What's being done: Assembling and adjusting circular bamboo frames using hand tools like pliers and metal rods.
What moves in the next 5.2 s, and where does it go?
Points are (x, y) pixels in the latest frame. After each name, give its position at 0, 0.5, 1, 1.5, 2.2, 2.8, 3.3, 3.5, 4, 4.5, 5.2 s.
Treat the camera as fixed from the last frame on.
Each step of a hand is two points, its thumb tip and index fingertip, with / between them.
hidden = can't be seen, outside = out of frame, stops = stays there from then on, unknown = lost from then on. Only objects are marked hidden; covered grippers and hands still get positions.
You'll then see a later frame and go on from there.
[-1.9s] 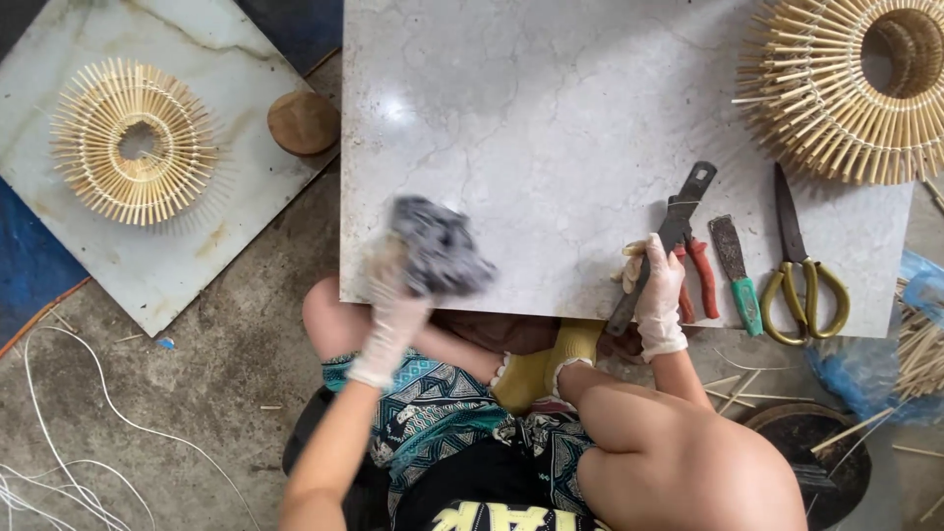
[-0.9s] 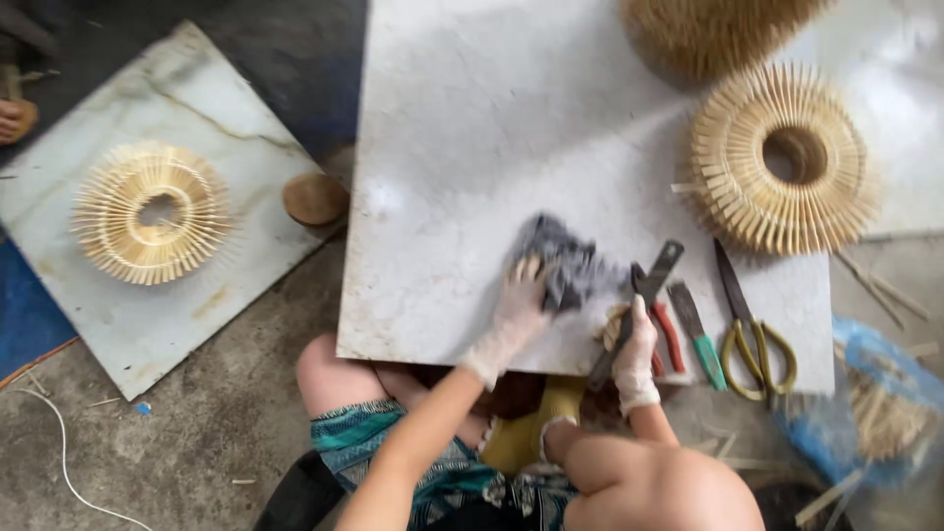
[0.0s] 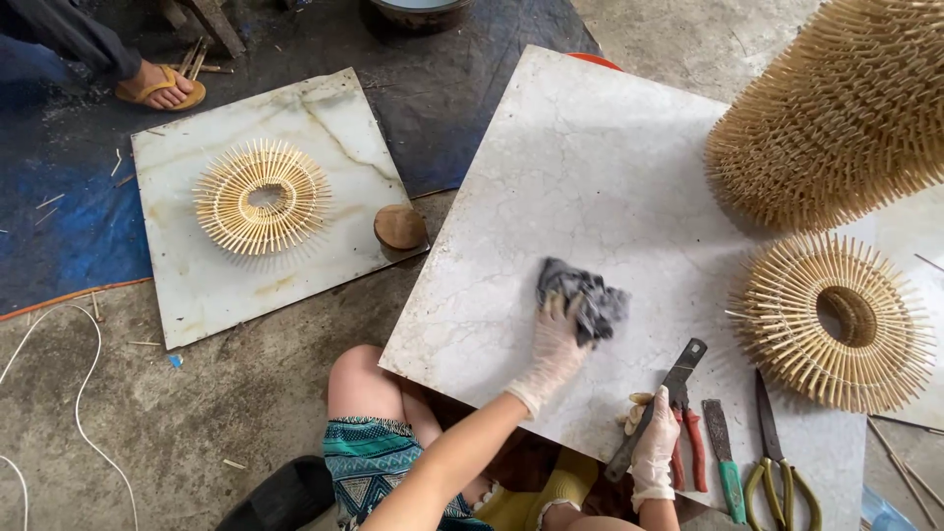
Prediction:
gray cloth rag: (584, 301) (536, 397) (470, 345) (481, 217) (638, 298) (463, 294) (586, 281) (582, 372) (471, 309) (607, 283) (466, 336)
left hand: (598, 343)/(575, 292) (513, 427)/(522, 384) (457, 386)/(444, 327) (492, 235)/(457, 190) (631, 313)/(636, 273) (474, 323)/(454, 260) (599, 317)/(586, 270) (574, 402)/(577, 355) (471, 327)/(457, 274) (615, 310)/(602, 260) (455, 370)/(438, 316)
right hand: (665, 390)/(637, 398) (667, 395)/(636, 403) (664, 390)/(634, 397) (653, 389)/(625, 396) (656, 394)/(626, 400) (656, 391)/(630, 399) (659, 383)/(637, 390) (658, 384)/(637, 390) (649, 380)/(632, 388) (658, 384)/(640, 389) (649, 387)/(633, 394)

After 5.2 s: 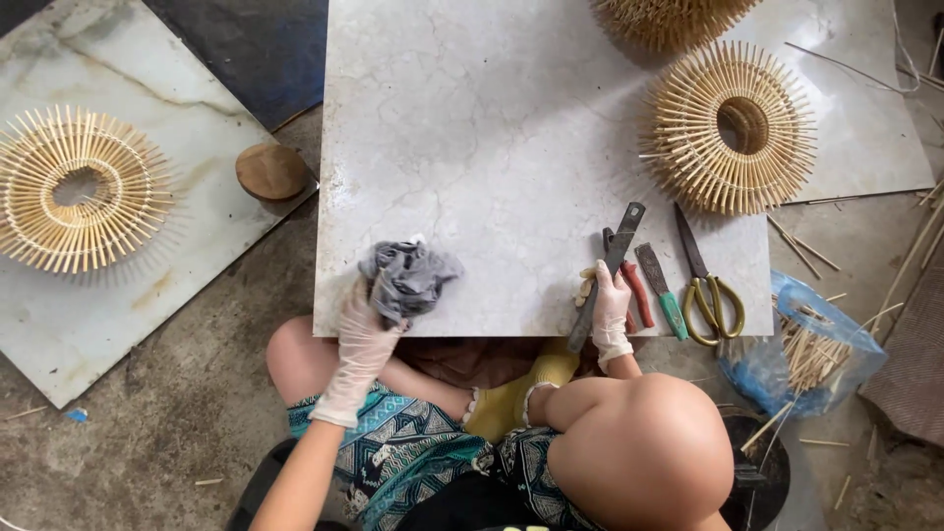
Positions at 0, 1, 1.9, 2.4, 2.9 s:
gray cloth rag: (409, 279) (494, 305) outside outside outside
round wooden block with handle: (271, 173) (271, 173) (271, 173) (271, 173) (269, 197)
left hand: (412, 321)/(372, 273) (491, 341)/(464, 276) outside outside (293, 200)/(256, 172)

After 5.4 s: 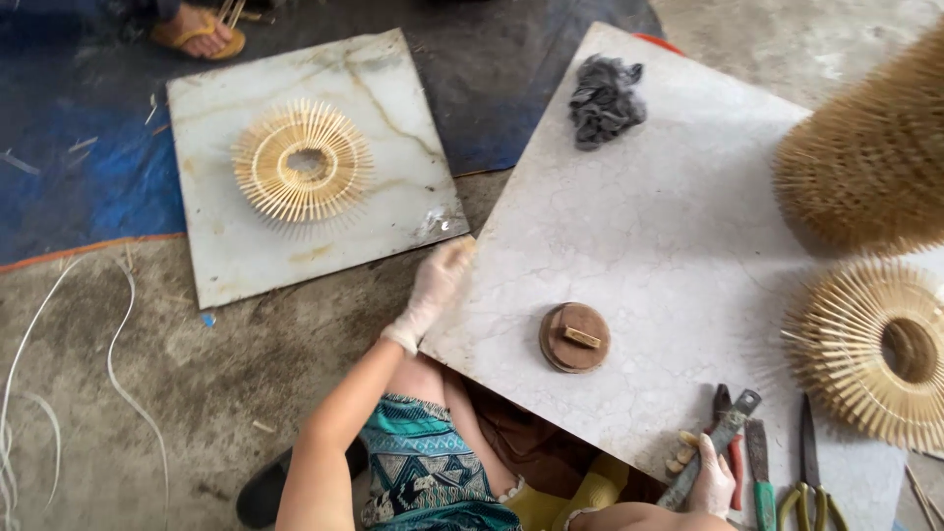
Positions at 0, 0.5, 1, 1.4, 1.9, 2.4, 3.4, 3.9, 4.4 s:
flat metal bar: hidden hidden (738, 418) (650, 329) (695, 353) (644, 364) (657, 349) (694, 367) (654, 366)
circular bamboo spoke frame: (304, 161) (304, 161) (314, 125) (529, 139) (704, 250) (725, 273) (769, 293) (655, 252) (683, 264)
left hand: (470, 251)/(472, 249) (311, 211)/(321, 213) (298, 163)/(302, 162) (453, 196)/(469, 190) (559, 271)/(564, 262) (569, 282)/(574, 274) (597, 312)/(593, 269) (535, 271)/(537, 264) (549, 283)/(548, 275)

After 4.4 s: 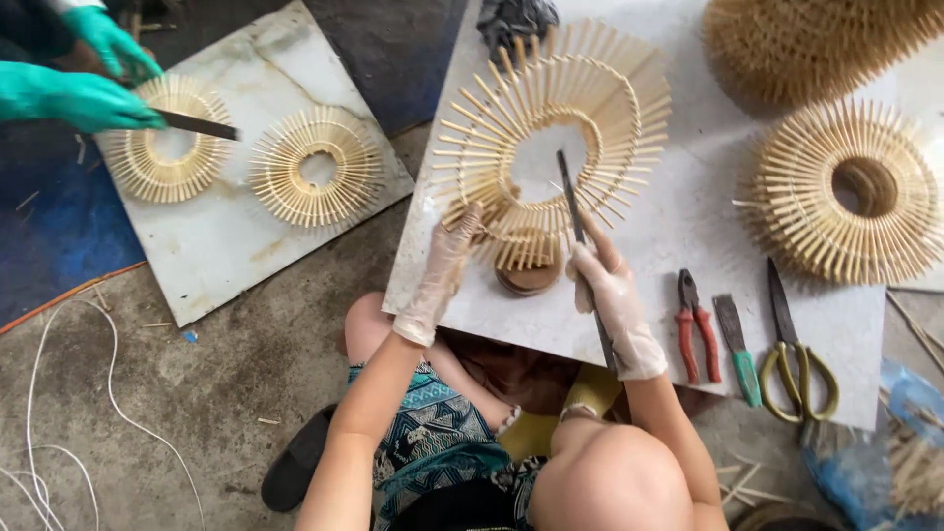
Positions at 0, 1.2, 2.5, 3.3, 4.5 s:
circular bamboo spoke frame: (550, 150) (558, 165) (596, 169) (565, 165) (565, 169)
left hand: (476, 211)/(480, 204) (479, 213)/(486, 201) (514, 222)/(511, 191) (484, 206)/(492, 197) (480, 206)/(491, 196)
right hand: (570, 253)/(572, 217) (575, 261)/(572, 228) (583, 239)/(576, 208) (577, 251)/(569, 224) (590, 251)/(589, 216)

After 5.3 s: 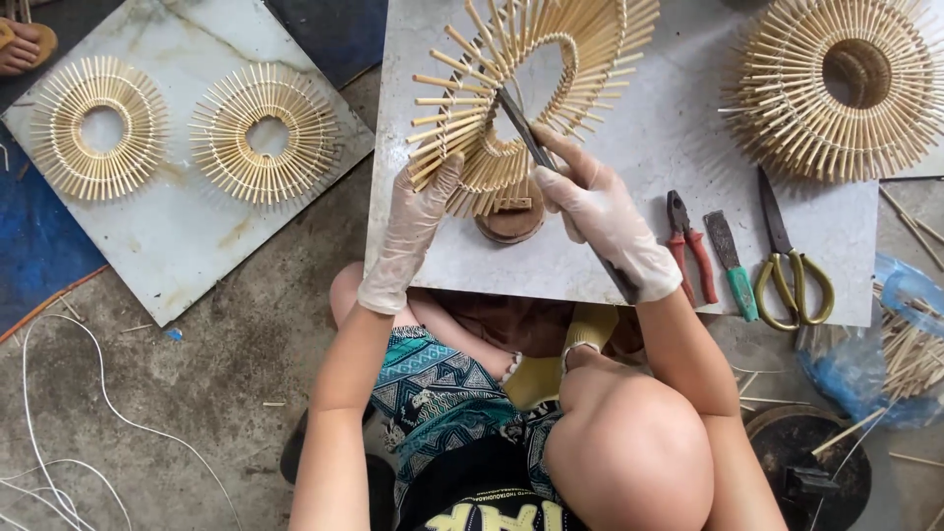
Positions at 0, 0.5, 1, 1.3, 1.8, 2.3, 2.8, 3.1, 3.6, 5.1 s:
flat metal bar: (566, 195) (546, 204) (565, 200) (565, 216) (589, 194) (590, 225) (580, 211) (590, 266) (542, 277) (609, 232)
circular bamboo spoke frame: (531, 86) (525, 80) (534, 90) (526, 89) (529, 91) (519, 101) (507, 98) (471, 82) (488, 97) (532, 114)
left hand: (459, 163)/(461, 148) (448, 153)/(448, 138) (462, 167)/(465, 145) (455, 163)/(457, 143) (448, 164)/(454, 146) (431, 157)/(437, 135) (417, 152)/(426, 131) (387, 148)/(392, 129) (384, 149)/(401, 130) (455, 195)/(462, 179)
right hand: (539, 176)/(534, 129) (535, 185)/(524, 155) (569, 168)/(557, 140) (568, 172)/(558, 144) (576, 180)/(567, 153) (558, 221)/(551, 182) (565, 201)/(556, 162) (553, 261)/(534, 222) (534, 294)/(509, 256) (603, 194)/(580, 209)

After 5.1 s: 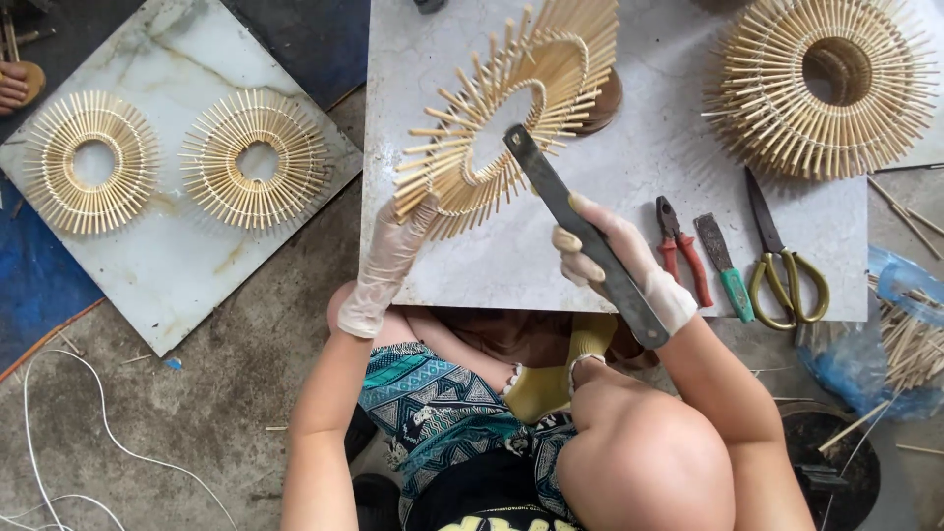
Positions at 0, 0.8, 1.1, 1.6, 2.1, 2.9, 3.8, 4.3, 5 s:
flat metal bar: (586, 236) (673, 230) (678, 226) (666, 229) (586, 158) stops
circular bamboo spoke frame: (507, 124) (487, 204) (494, 235) (486, 234) (486, 231) (478, 255) (486, 249) (488, 255) (486, 273)
left hand: (435, 205)/(442, 189) (447, 257)/(469, 231) (465, 313)/(483, 274) (469, 266)/(456, 210) (536, 263)/(527, 204) (523, 300)/(506, 260) (537, 270)/(523, 215) (453, 265)/(441, 232) (501, 317)/(493, 294)
right hand: (577, 199)/(555, 214) (660, 228)/(682, 194) (660, 227)/(687, 189) (656, 231)/(674, 201) (449, 359)/(438, 361) (547, 398)/(529, 383) (550, 381)/(549, 360) (535, 251)/(541, 240) (552, 160)/(571, 130)

